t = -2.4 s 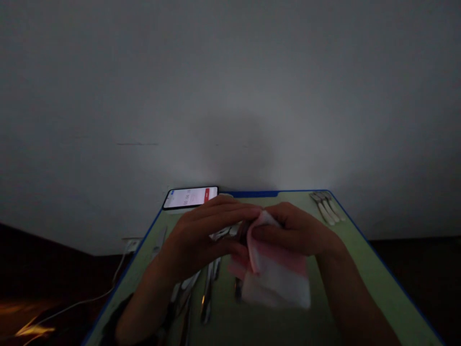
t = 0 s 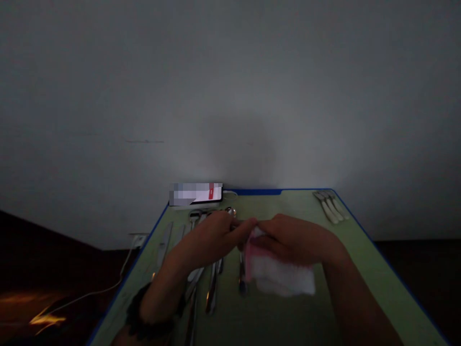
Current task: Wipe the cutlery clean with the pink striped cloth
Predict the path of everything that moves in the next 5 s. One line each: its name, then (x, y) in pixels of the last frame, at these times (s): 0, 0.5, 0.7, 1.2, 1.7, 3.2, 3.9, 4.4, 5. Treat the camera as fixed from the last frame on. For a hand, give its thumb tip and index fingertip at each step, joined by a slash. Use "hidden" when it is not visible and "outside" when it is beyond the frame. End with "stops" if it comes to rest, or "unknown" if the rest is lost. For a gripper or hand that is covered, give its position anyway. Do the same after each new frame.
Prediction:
pink and white striped cloth: (277, 267) (291, 255) (298, 251) (276, 259) (300, 241) (274, 199) (274, 195) (266, 192) (256, 188)
long metal spoon: (257, 226) (256, 227) (257, 225) (259, 223) (261, 220) (219, 188) (240, 222) (250, 236) (246, 220)
left hand: (252, 223)/(236, 247) (235, 224)/(223, 235) (227, 216)/(216, 236) (251, 230)/(235, 242) (238, 228)/(230, 228) (216, 183)/(225, 188) (251, 210)/(247, 226) (260, 225)/(260, 235) (256, 214)/(257, 226)
right hand: (255, 241)/(258, 244) (269, 233)/(269, 238) (275, 225)/(279, 237) (256, 237)/(262, 244) (281, 223)/(281, 227) (286, 179)/(271, 187) (284, 183)/(265, 181) unknown

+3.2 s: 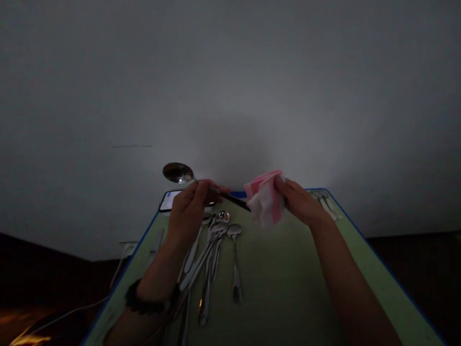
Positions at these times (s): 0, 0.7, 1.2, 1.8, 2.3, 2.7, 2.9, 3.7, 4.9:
pink and white striped cloth: (265, 198) (265, 194) (257, 191) (248, 188) (246, 186) (251, 187) (252, 185) (266, 178) (262, 180)
long metal spoon: (210, 188) (233, 223) (243, 235) (238, 219) (239, 219) (244, 217) (244, 214) (249, 211) (248, 208)
left hand: (207, 184)/(217, 189) (243, 209)/(240, 226) (253, 224)/(253, 235) (248, 214)/(250, 226) (250, 215)/(251, 227) (250, 221)/(250, 231) (248, 218)/(249, 229) (248, 216)/(247, 230) (250, 214)/(243, 231)

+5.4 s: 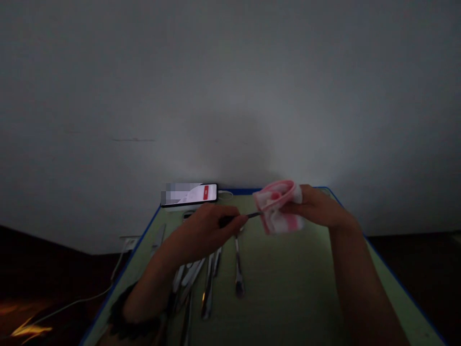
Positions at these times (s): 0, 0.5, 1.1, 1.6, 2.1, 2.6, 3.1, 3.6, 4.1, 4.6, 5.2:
pink and white striped cloth: (277, 205) (270, 176) (276, 201) (270, 181) (274, 208) (275, 195) (266, 186) (286, 174) (267, 185) (286, 177) (293, 174)
long metal spoon: (253, 215) (250, 201) (250, 212) (253, 207) (246, 214) (248, 209) (265, 199) (264, 201) (265, 194) (267, 207) (273, 204)
left hand: (247, 220)/(232, 236) (246, 209)/(238, 224) (243, 219)/(230, 234) (252, 212)/(247, 230) (237, 220)/(227, 234) (246, 216)/(235, 231) (261, 211)/(261, 223) (258, 215)/(262, 224) (263, 212)/(264, 224) (261, 223)/(264, 236) (254, 227)/(254, 242)
right hand: (281, 209)/(274, 202) (276, 177)/(267, 185) (278, 206)/(269, 195) (280, 178)/(267, 182) (275, 214)/(266, 205) (274, 195)/(270, 190) (273, 184)/(264, 198) (294, 172)/(285, 170) (277, 186)/(266, 197) (295, 174)/(281, 172) (301, 170)/(290, 173)

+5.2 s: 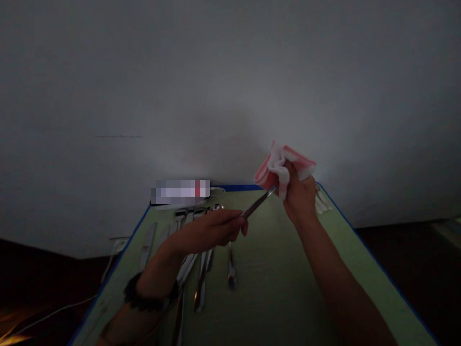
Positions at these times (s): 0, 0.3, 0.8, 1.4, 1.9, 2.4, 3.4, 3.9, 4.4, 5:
pink and white striped cloth: (282, 168) (250, 186) (279, 170) (280, 167) (255, 204) (261, 215) (261, 215) (261, 215) (252, 218) (245, 219)
long metal spoon: (263, 198) (266, 184) (264, 201) (258, 194) (230, 177) (285, 213) (305, 200) (303, 198) (306, 202) (306, 202)
left hand: (244, 221)/(244, 236) (251, 214)/(250, 222) (257, 215)/(256, 230) (241, 210)/(236, 227) (223, 193)/(222, 205) (278, 241)/(277, 236) (288, 227)/(287, 213) (284, 232)/(286, 218) (223, 221)/(218, 222) (218, 230)/(211, 234)
right hand: (289, 164)/(279, 168) (259, 184)/(251, 199) (291, 165)/(283, 170) (287, 166)/(279, 181) (259, 200)/(251, 198) (284, 216)/(277, 222) (308, 209)/(303, 202) (304, 206)/(303, 194) (249, 221)/(250, 217) (242, 228)/(245, 217)

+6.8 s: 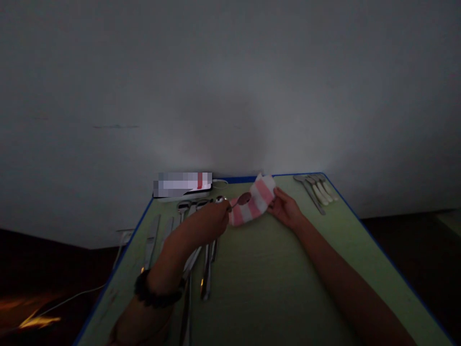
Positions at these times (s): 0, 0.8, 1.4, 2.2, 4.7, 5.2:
pink and white striped cloth: (254, 202) (260, 198) (258, 201) (259, 208) (260, 195) (265, 195)
metal spoon: (226, 212) (231, 214) (236, 212) (240, 212) (255, 218) (255, 217)
left hand: (230, 212)/(232, 214) (233, 213)/(230, 214) (240, 211)/(234, 216) (242, 211)/(239, 216) (257, 225)/(253, 236) (258, 224)/(253, 237)
right hand: (275, 190)/(271, 190) (277, 191)/(272, 187) (268, 199)/(264, 193) (264, 198)/(259, 194) (270, 190)/(267, 188) (278, 184)/(269, 183)

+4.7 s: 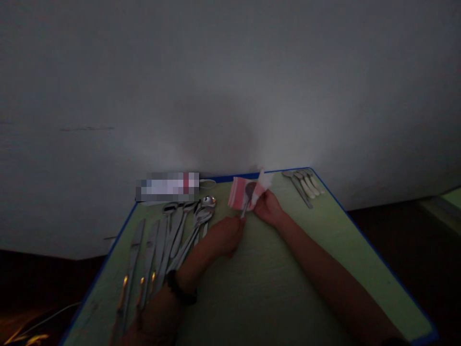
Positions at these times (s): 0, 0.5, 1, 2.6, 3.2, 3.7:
right hand: (257, 188)/(253, 186) (264, 181)/(255, 181) (270, 178)/(254, 178) (252, 191)/(250, 187) (271, 180)/(260, 180) (252, 188)/(249, 183)

